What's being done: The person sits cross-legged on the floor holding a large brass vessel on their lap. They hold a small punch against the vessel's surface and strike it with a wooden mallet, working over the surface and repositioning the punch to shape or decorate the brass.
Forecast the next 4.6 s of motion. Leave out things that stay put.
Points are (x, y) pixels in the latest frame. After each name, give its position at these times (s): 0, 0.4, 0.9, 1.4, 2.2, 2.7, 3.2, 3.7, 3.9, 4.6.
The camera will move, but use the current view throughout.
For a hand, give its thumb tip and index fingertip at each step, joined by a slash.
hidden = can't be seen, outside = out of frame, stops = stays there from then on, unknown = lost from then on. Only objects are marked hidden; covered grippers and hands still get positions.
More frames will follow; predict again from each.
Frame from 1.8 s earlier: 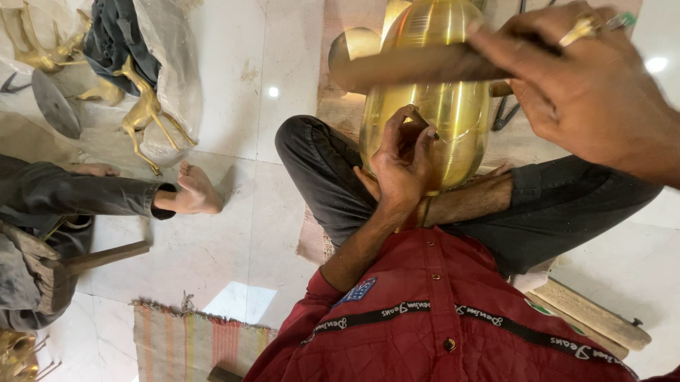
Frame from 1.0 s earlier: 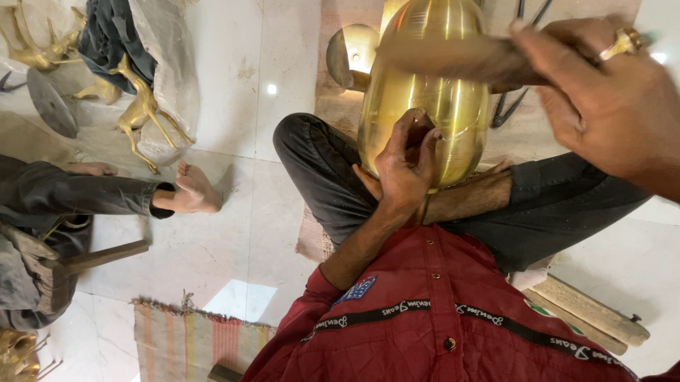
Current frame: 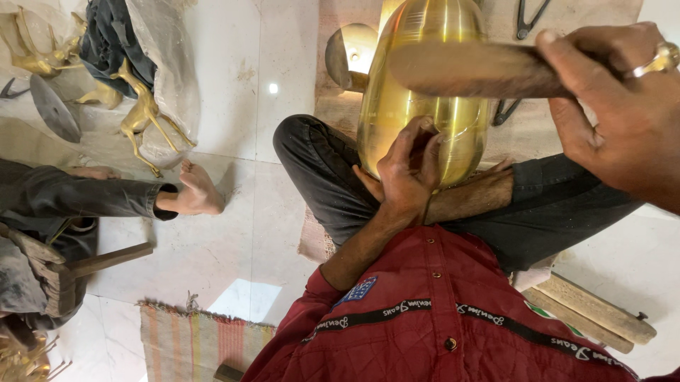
large brass vase: (425, 100) (425, 100) (425, 100) (425, 100) (434, 95) stops
flat wooden mallet stick: (499, 70) (485, 91) (502, 100) (530, 136) (531, 155) (525, 146) (528, 147) (522, 146) (522, 149) (545, 137)
small metal punch: (430, 128) (431, 128) (434, 129) (290, 126) (341, 117) (347, 119) (349, 113) (346, 110) (348, 111) (420, 56)
left hand: (438, 139)/(427, 119) (439, 134)/(423, 110) (435, 135)/(427, 122) (303, 124)/(285, 119) (340, 117)/(353, 119) (346, 119)/(361, 121) (346, 114)/(361, 117) (346, 114)/(360, 119) (345, 112)/(360, 117) (421, 73)/(429, 54)
right hand: (562, 98)/(532, 57) (566, 94)/(517, 69) (583, 118)/(545, 84) (499, 154)/(509, 138) (508, 157)/(496, 151) (508, 146)/(499, 142) (507, 146)/(498, 145) (501, 147)/(493, 146) (500, 149)/(492, 151) (511, 143)/(515, 147)

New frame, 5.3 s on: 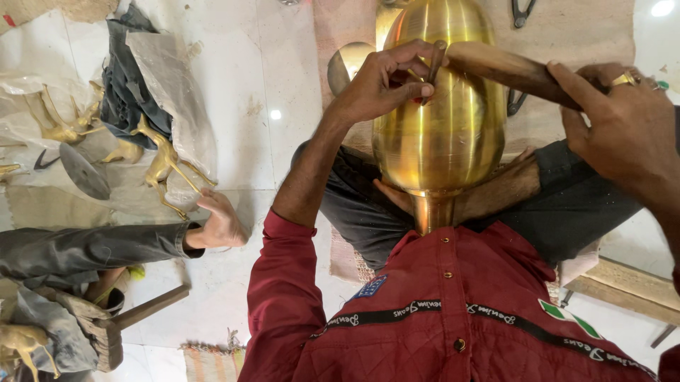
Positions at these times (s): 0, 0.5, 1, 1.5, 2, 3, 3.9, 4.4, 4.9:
flat wooden mallet stick: (523, 74) (566, 28) (550, 10) (557, 9) (552, 8) outside outside outside outside
small metal punch: (433, 70) (432, 71) (431, 71) (434, 66) (437, 62) (423, 66) (424, 64) (417, 70) (415, 71)
left hand: (431, 90)/(443, 59) (430, 92)/(441, 61) (429, 90)/(439, 53) (431, 86)/(438, 47) (437, 84)/(442, 43) (427, 83)/(423, 48) (428, 82)/(421, 45) (425, 85)/(417, 53) (424, 87)/(417, 58)
right hand: (568, 112)/(561, 69) (571, 64)/(566, 4) (564, 41)/outside (543, 35)/outside (543, 32)/outside (539, 14)/outside (514, 16)/outside (511, 17)/outside (506, 17)/(506, 0)

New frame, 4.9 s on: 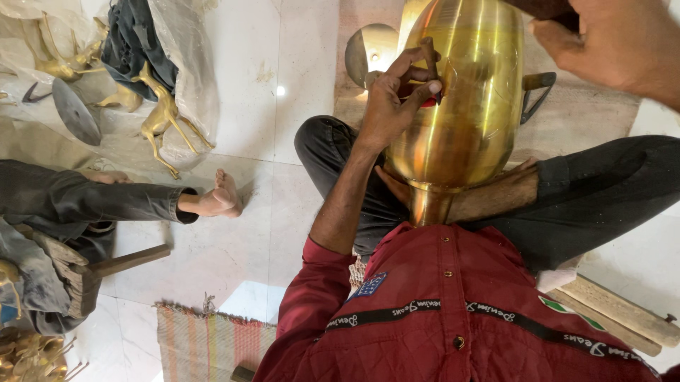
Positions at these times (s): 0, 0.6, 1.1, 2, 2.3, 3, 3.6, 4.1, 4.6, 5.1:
flat wooden mallet stick: (544, 7) (469, 9) (513, 3) (479, 1) (466, 19) (444, 35) (427, 34) (414, 36) (397, 30) (392, 32)
small metal punch: (431, 67) (428, 70) (426, 74) (424, 77) (424, 79) (421, 87) (419, 93) (413, 98) stops
left hand: (437, 85)/(435, 54) (434, 88)/(429, 58) (431, 89)/(424, 58) (431, 93)/(421, 63) (432, 94)/(424, 67) (432, 99)/(419, 74) (432, 106)/(416, 84) (425, 109)/(408, 87) (424, 108)/(407, 88) (427, 112)/(410, 93)
right hand: (531, 28)/(534, 10) (544, 22)/(520, 7) (526, 29)/(533, 16) (514, 26)/(507, 6) (526, 28)/(487, 5) (497, 32)/(480, 21) (505, 53)/(485, 8) (510, 55)/(448, 1) (485, 40)/outside (475, 36)/(434, 12)

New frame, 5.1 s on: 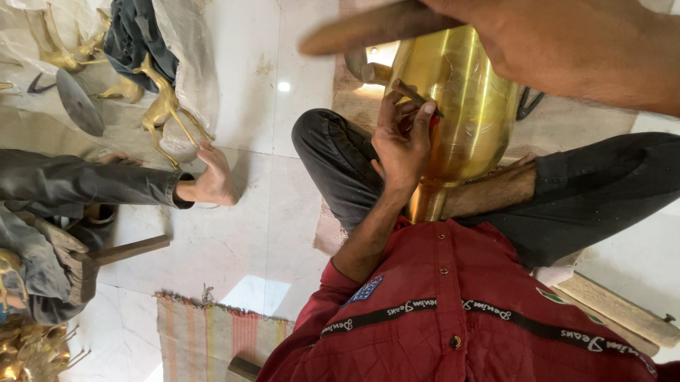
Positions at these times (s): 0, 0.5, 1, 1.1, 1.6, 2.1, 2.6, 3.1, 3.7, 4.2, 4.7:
flat wooden mallet stick: (393, 24) (426, 53) (418, 65) (389, 53) (380, 69) (377, 86) (446, 28) (524, 75) (524, 57) (512, 28) (489, 11)
small metal punch: (415, 97) (413, 100) (413, 105) (410, 106) (408, 110) (412, 116) (394, 109) (449, 93) (445, 95) (436, 87) (431, 87)
left hand: (429, 107)/(412, 88) (427, 109)/(411, 93) (425, 110)/(409, 100) (425, 112)/(412, 102) (423, 114)/(411, 109) (427, 119)/(415, 114) (404, 110)/(396, 99) (448, 112)/(458, 77) (444, 109)/(454, 79) (438, 107)/(439, 70) (435, 103)/(433, 69)
right hand: (476, 29)/(435, 4) (507, 42)/(437, 5) (468, 53)/(424, 21) (492, 57)/(442, 22) (479, 66)/(418, 35) (466, 75)/(409, 49) (549, 48)/(508, 3) (568, 112)/(557, 67) (582, 79)/(565, 39) (564, 55)/(543, 14) (545, 39)/(517, 4)

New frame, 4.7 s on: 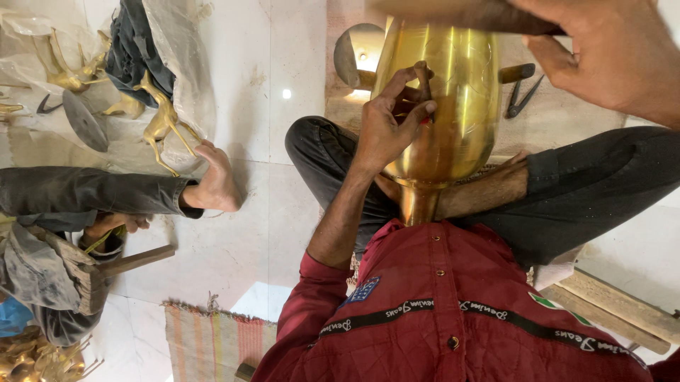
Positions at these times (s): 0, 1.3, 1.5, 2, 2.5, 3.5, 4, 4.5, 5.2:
flat wooden mallet stick: (478, 11) (448, 25) (441, 33) (427, 39) (421, 44) (426, 52) (425, 71) (425, 72) (428, 65)
small metal punch: (426, 88) (420, 102) (417, 101) (416, 109) (416, 113) (420, 121) stops
left hand: (431, 103)/(427, 70) (428, 114)/(417, 83) (426, 114)/(413, 82) (425, 121)/(406, 93) (425, 120)/(403, 95) (425, 125)/(411, 104) (427, 127)/(406, 106) (430, 128)/(409, 108) (431, 129)/(410, 110)
right hand: (536, 35)/(505, 2) (516, 49)/(479, 12) (530, 44)/(483, 8) (520, 52)/(475, 7) (517, 61)/(464, 18) (515, 66)/(473, 22) (520, 79)/(457, 44) (518, 75)/(458, 42) (514, 80)/(460, 38)

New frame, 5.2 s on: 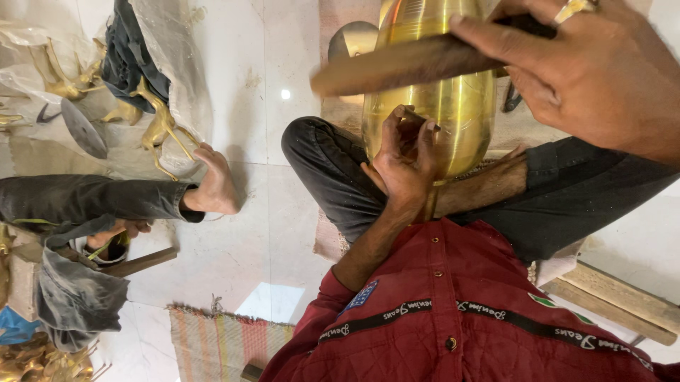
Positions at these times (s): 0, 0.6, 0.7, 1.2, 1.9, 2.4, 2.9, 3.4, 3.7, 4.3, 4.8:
flat wooden mallet stick: (423, 60) (437, 68) (441, 84) (439, 76) (441, 92) (472, 90) (495, 76) (522, 99) (514, 98) (521, 110) (516, 60)
small metal punch: (420, 119) (424, 122) (423, 125) (426, 125) (427, 128) (428, 130) (427, 116) (325, 119) (338, 110) (332, 104) (419, 69)
left hand: (429, 125)/(408, 107) (430, 129)/(414, 110) (433, 131)/(418, 112) (433, 132)/(418, 111) (438, 132)/(427, 113) (436, 134)/(425, 117) (430, 125)/(422, 109) (334, 118)/(342, 121) (341, 116)/(354, 113) (336, 106)/(339, 101) (425, 81)/(418, 57)
right hand: (510, 73)/(455, 32) (529, 63)/(480, 32) (523, 70)/(466, 55) (535, 70)/(482, 45) (533, 91)/(489, 53) (561, 94)/(513, 62) (571, 101)/(526, 60) (499, 113)/(500, 109) (493, 111)/(482, 107) (496, 121)/(496, 119) (513, 116)/(543, 59)

